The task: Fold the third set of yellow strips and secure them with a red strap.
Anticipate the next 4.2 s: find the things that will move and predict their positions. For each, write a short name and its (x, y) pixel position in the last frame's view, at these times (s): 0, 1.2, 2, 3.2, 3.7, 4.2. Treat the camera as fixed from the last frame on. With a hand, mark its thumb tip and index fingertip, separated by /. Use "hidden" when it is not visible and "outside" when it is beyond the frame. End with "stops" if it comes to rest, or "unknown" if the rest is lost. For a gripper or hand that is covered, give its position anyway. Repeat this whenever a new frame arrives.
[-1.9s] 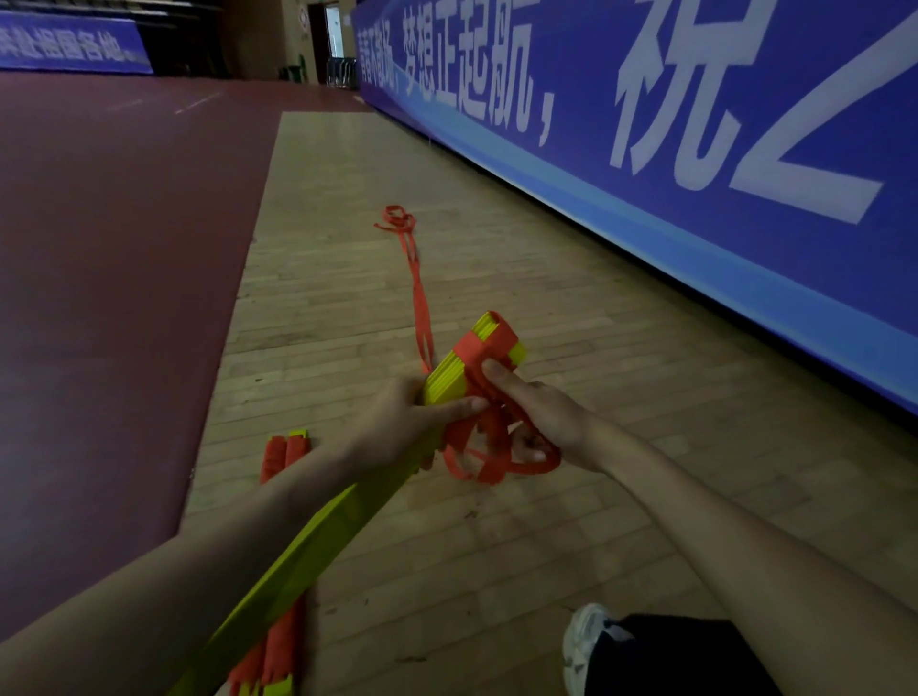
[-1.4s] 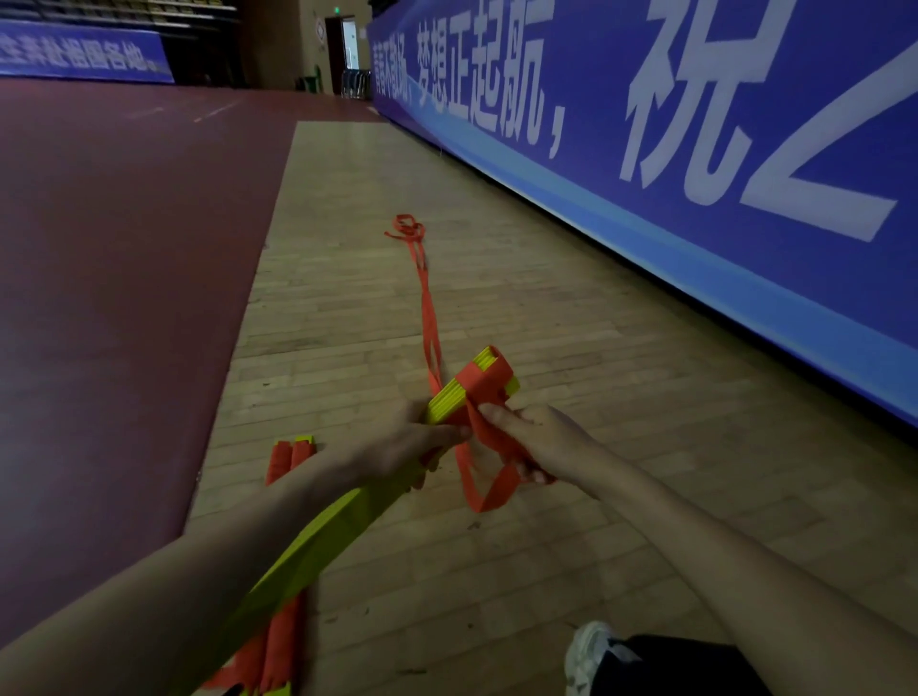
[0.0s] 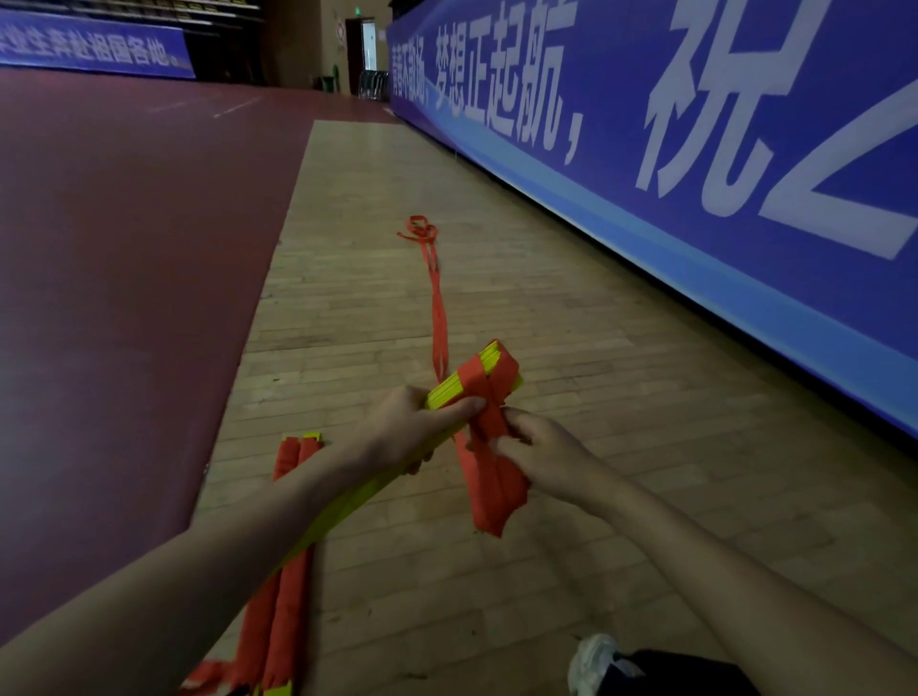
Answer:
bundle of yellow strips: (359, 495) (356, 499) (356, 497) (379, 505) (397, 476) (398, 474)
long red strap: (495, 474) (493, 454) (489, 450) (485, 471) (500, 452) (522, 448)
left hand: (483, 399)/(452, 430) (477, 376)/(454, 438) (471, 368)/(449, 431) (481, 447)/(474, 458) (475, 435)/(470, 392) (467, 430)/(467, 390)
right hand: (488, 436)/(467, 425) (478, 426)/(470, 420) (472, 411)/(466, 411) (475, 417)/(475, 388) (510, 367)/(522, 353) (502, 395)/(504, 393)

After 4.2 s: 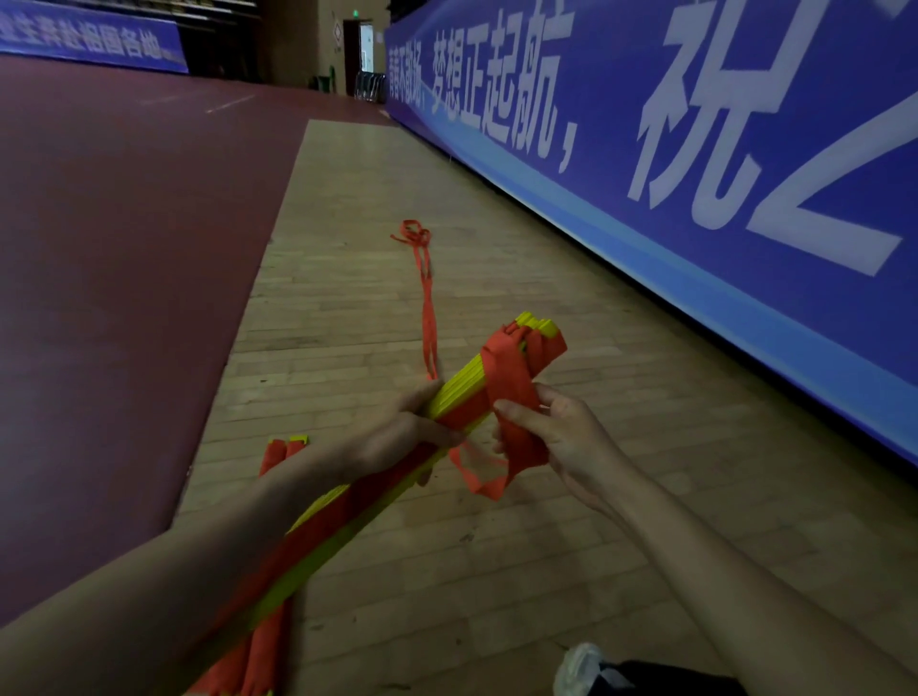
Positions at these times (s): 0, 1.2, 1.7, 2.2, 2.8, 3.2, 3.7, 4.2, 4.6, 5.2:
bundle of yellow strips: (387, 481) hidden (392, 468) (396, 476) (445, 408) (427, 417) (387, 466) (402, 463) (407, 480) (478, 410)
long red strap: (514, 456) (511, 468) (498, 474) (504, 462) (496, 459) (502, 471) (499, 467) (501, 487) (505, 476) (505, 469)
right hand: (495, 403)/(497, 401) (497, 404)/(502, 397) (486, 417)/(503, 402) (509, 390)/(502, 391) (508, 368)/(516, 384) (496, 393)/(499, 404) (488, 399)/(498, 398) (488, 413)/(484, 411) (494, 387)/(504, 403) (499, 370)/(518, 392)

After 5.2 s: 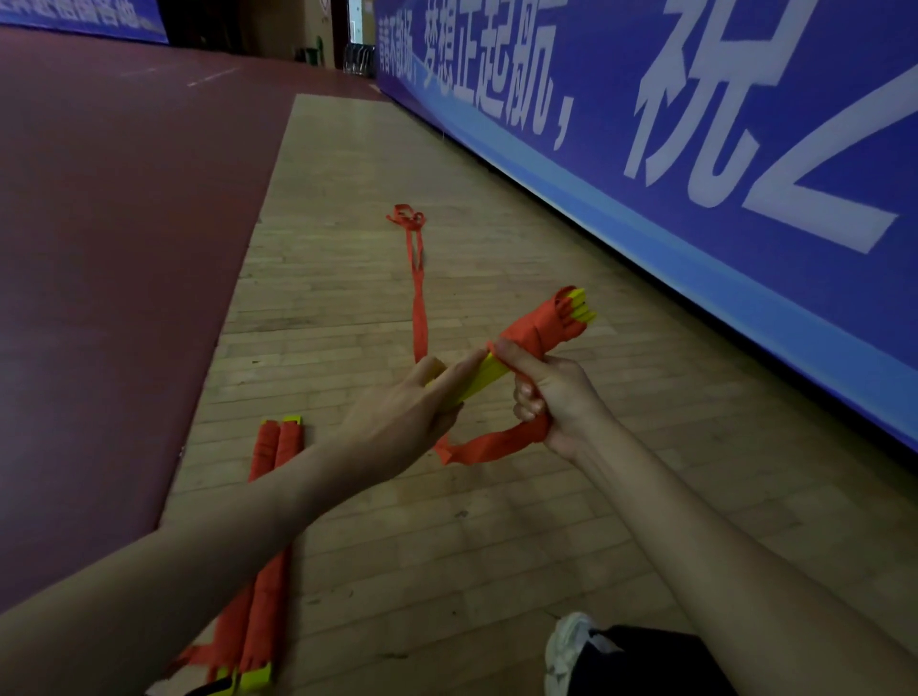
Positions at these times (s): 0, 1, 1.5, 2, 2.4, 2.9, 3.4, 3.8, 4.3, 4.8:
bundle of yellow strips: (470, 385) (401, 434) (413, 428) (460, 387) (433, 392) (422, 392) (417, 437) (422, 437) (461, 398) (426, 391)
left hand: (465, 405)/(484, 336) (463, 397)/(468, 390) (461, 389)/(480, 412) (452, 420)/(485, 344) (439, 413)/(473, 331) (440, 409)/(471, 333) (457, 430)/(501, 376) (485, 419)/(480, 405) (477, 416)/(478, 353) (458, 415)/(446, 366)
right hand: (492, 344)/(511, 366) (491, 362)/(504, 372) (495, 355)/(512, 369) (511, 341)/(524, 353) (505, 366)/(494, 375) (497, 367)/(502, 369) (515, 359)/(518, 377) (509, 340)/(537, 373) (518, 339)/(536, 366) (500, 373)/(500, 377)

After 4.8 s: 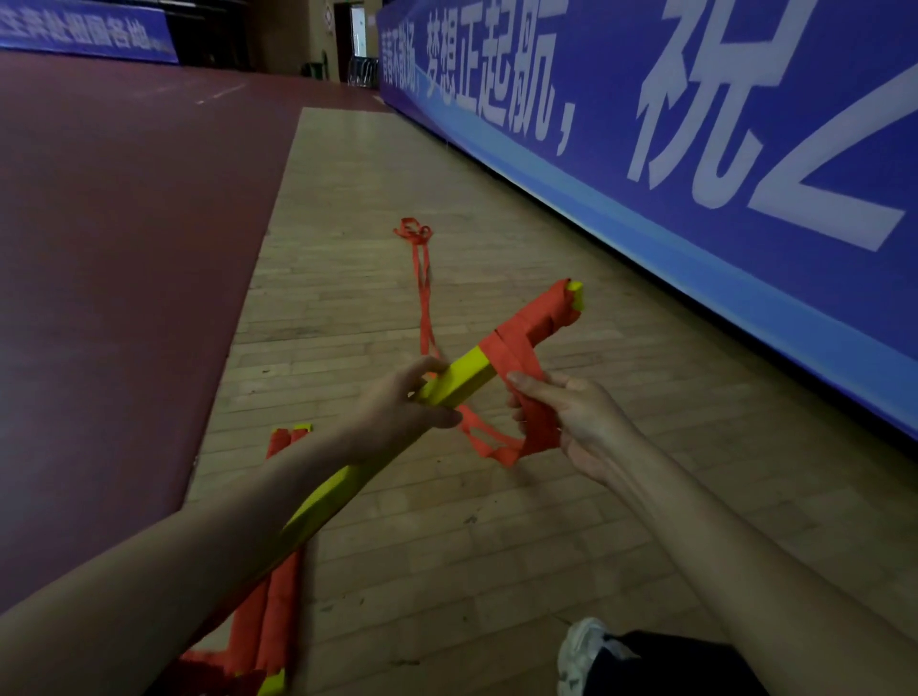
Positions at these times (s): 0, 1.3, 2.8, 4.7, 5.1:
bundle of yellow strips: (433, 397) (447, 445) (438, 436) (447, 390) (450, 420)
long red strap: (519, 446) (522, 444) (512, 453) (501, 422) (509, 432)
left hand: (465, 420)/(452, 372) (493, 468)/(484, 418) (483, 440)/(488, 425) (485, 415)/(526, 406) (467, 451)/(469, 418)
right hand: (505, 378)/(506, 383) (513, 359)/(529, 378) (511, 352)/(525, 372) (488, 369)/(485, 365) (489, 359)/(512, 379)

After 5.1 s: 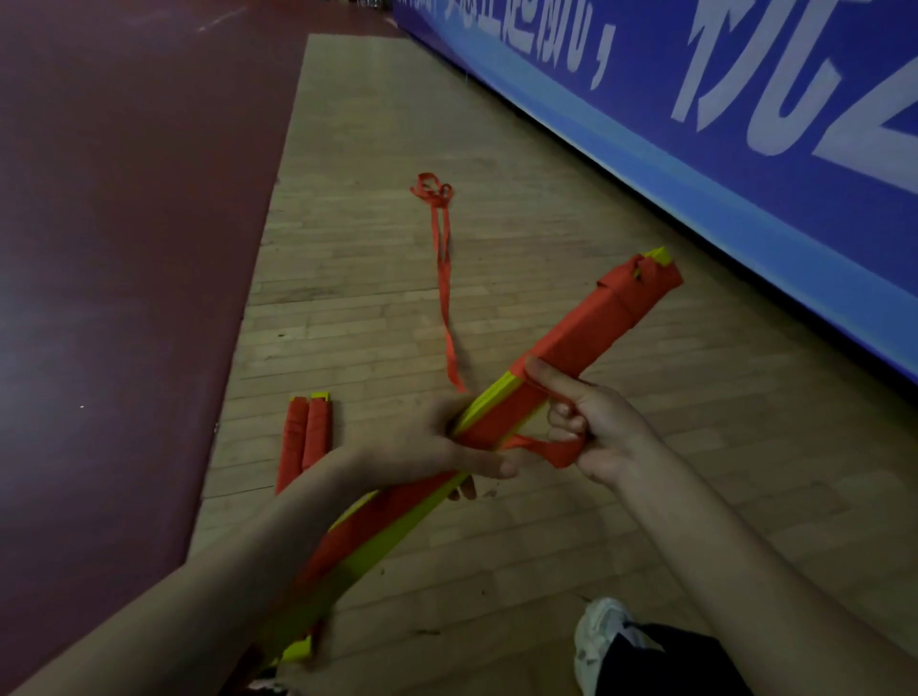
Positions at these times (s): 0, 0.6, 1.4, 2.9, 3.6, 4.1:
bundle of yellow strips: (476, 426) (462, 402) (469, 380) (461, 379) (483, 376) (490, 391)
long red strap: (545, 449) (523, 428) (521, 422) (521, 420) (526, 439) (540, 438)
left hand: (495, 457)/(496, 417) (471, 430)/(474, 342) (467, 425)/(487, 363) (476, 423)/(481, 373) (485, 455)/(470, 434) (510, 441)/(495, 428)
right hand: (525, 366)/(549, 386) (519, 357)/(523, 375) (516, 343)/(515, 350) (524, 323)/(521, 356) (522, 357)/(514, 348) (530, 339)/(530, 362)

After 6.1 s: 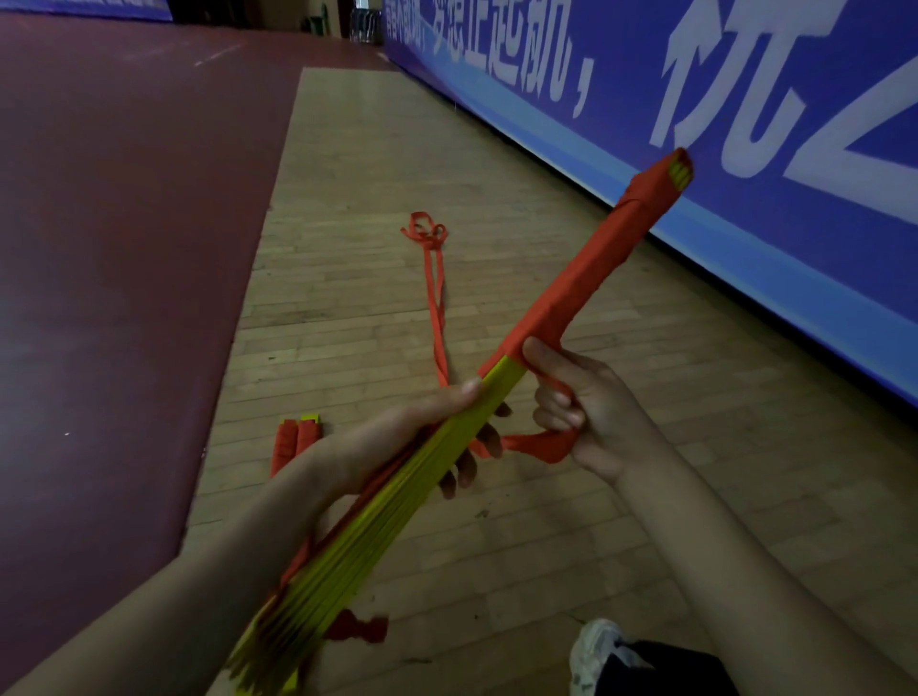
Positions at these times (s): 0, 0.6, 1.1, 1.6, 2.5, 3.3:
bundle of yellow strips: (480, 399) (479, 392) (472, 366) (510, 374) (504, 382) (492, 358)
long red strap: (534, 446) (524, 440) (523, 442) (552, 472) (529, 458) (534, 451)
left hand: (490, 387)/(495, 422) (476, 421)/(478, 374) (477, 410)/(481, 378) (474, 426)/(491, 424) (492, 425)/(484, 388) (486, 402)/(493, 397)
right hand: (524, 348)/(524, 364) (523, 348)/(522, 362) (516, 367)/(529, 371) (519, 389)/(505, 375) (518, 347)/(524, 367) (514, 361)/(520, 356)

